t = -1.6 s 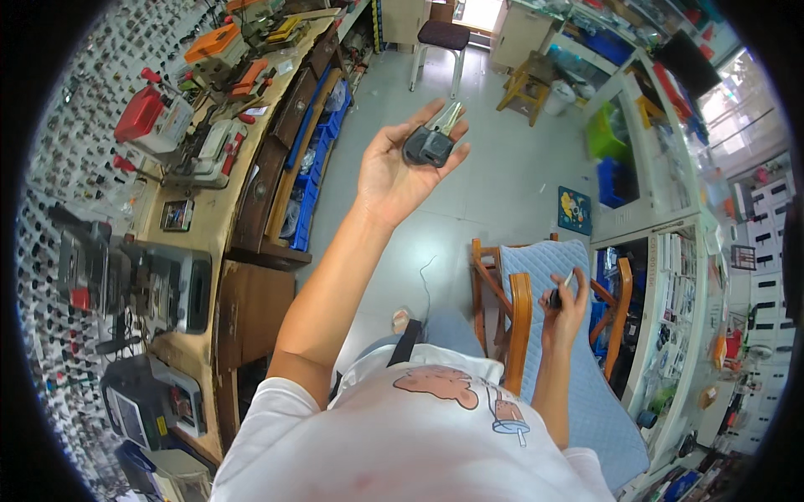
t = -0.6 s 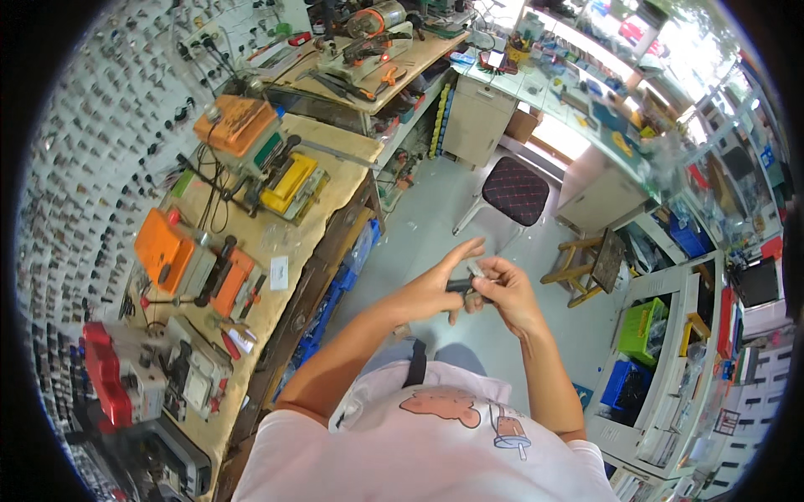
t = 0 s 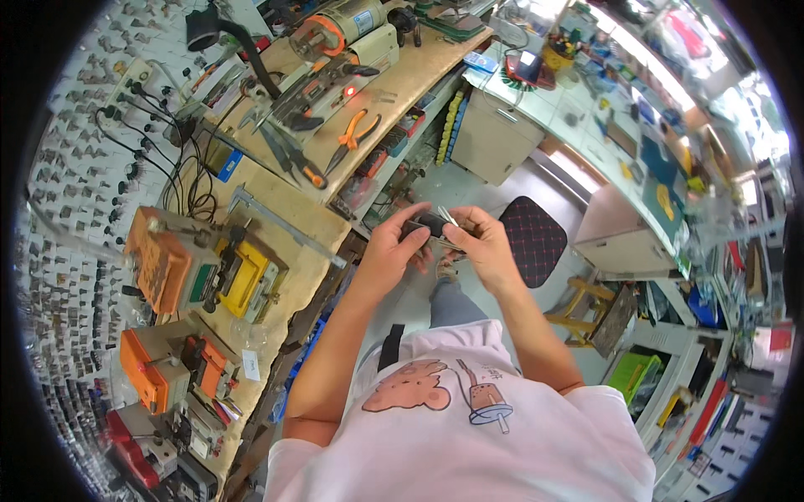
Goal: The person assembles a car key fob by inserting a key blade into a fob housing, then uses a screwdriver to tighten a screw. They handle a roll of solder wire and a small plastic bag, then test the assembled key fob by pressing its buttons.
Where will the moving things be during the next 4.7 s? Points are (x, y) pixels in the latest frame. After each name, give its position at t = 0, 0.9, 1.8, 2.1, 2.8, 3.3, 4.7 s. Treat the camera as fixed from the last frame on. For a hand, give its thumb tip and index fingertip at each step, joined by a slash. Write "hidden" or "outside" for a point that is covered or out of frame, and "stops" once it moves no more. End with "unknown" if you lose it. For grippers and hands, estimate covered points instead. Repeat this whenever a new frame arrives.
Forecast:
black-headed car key blank: (430, 223) (489, 139) (595, 305) (612, 354) (627, 398) (641, 434) outside
bunch of black-headed key blanks: (452, 225) (513, 153) (592, 331) (614, 420) (600, 453) hidden hidden
left hand: (429, 232)/(430, 209) (478, 118)/(493, 126) (600, 304)/(602, 299) (616, 354)/(613, 349) (633, 396)/(629, 390) (642, 436)/(642, 430) (461, 499)/(464, 496)
right hand: (448, 228)/(445, 218) (517, 135)/(502, 133) (602, 320)/(595, 310) (619, 422)/(621, 412) (600, 456)/(601, 451) (626, 444)/(623, 437) outside

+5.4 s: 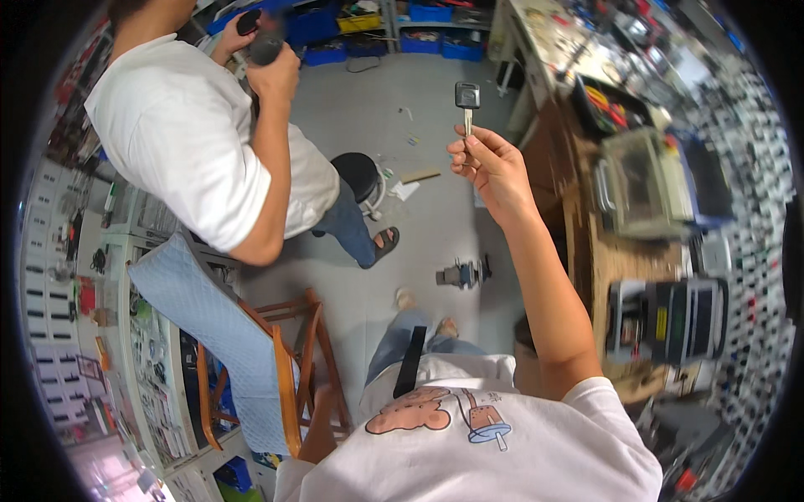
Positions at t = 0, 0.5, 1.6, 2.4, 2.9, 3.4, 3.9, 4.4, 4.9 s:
black-headed car key blank: (467, 102) (376, 6) outside (427, 5) (535, 13) outside (521, 1) outside (389, 36)
left hand: (336, 390)/(335, 391) (341, 319)/(341, 320) (423, 283)/(425, 288) (373, 227)/(373, 232) (392, 128)/(387, 128) outside/(518, 2) (517, 10)/(513, 10) (486, 29)/(485, 35) (487, 28)/(488, 34)
right hand: (470, 135)/(457, 130) (384, 29)/(376, 30) (356, 12)/(348, 18) (429, 21)/(424, 25) (531, 23)/(528, 24) (523, 9)/(520, 10) (521, 7)/(525, 13) (384, 4)/(374, 13) (390, 43)/(381, 57)

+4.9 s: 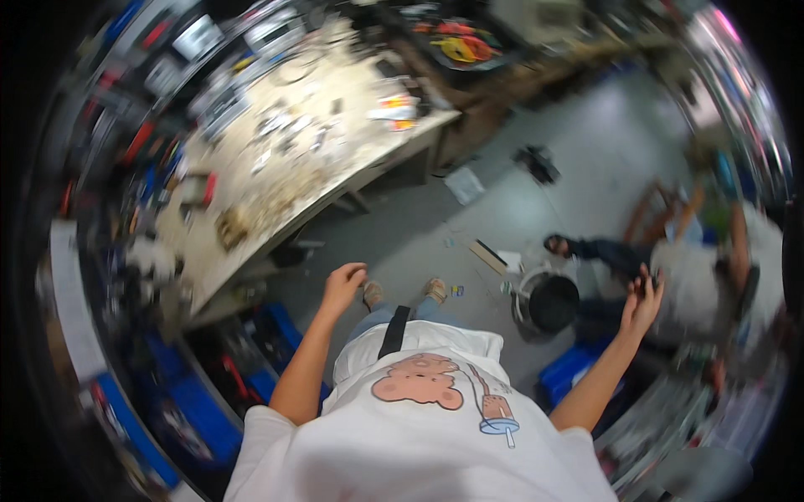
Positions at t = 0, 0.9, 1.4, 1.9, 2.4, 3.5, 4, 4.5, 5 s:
black-headed car key blank: (647, 285) (285, 98) (258, 95) stops
small black cylindrical piece: hidden hidden hidden hidden (330, 107) (341, 109) (335, 120) (359, 117) (444, 189)
pile of coin batteries and small key parts: (286, 129) (286, 129) (286, 129) (286, 129) (286, 144) (300, 145) (314, 143) (312, 143) (308, 149)
left hand: (361, 272)/(364, 266) (269, 302)/(274, 299) (303, 332)/(308, 333) (261, 230)/(261, 226) (278, 149)/(255, 146) (274, 124)/(271, 116) (301, 126)/(301, 118) (298, 136)/(293, 127) (292, 150)/(283, 142)
right hand: (650, 277)/(660, 268) (294, 101)/(296, 103) (273, 98)/(273, 101) (336, 106)/(335, 104) (272, 135)/(266, 124) (347, 116)/(351, 107) (338, 127)/(339, 120) (356, 122)/(363, 116) (447, 186)/(453, 179)

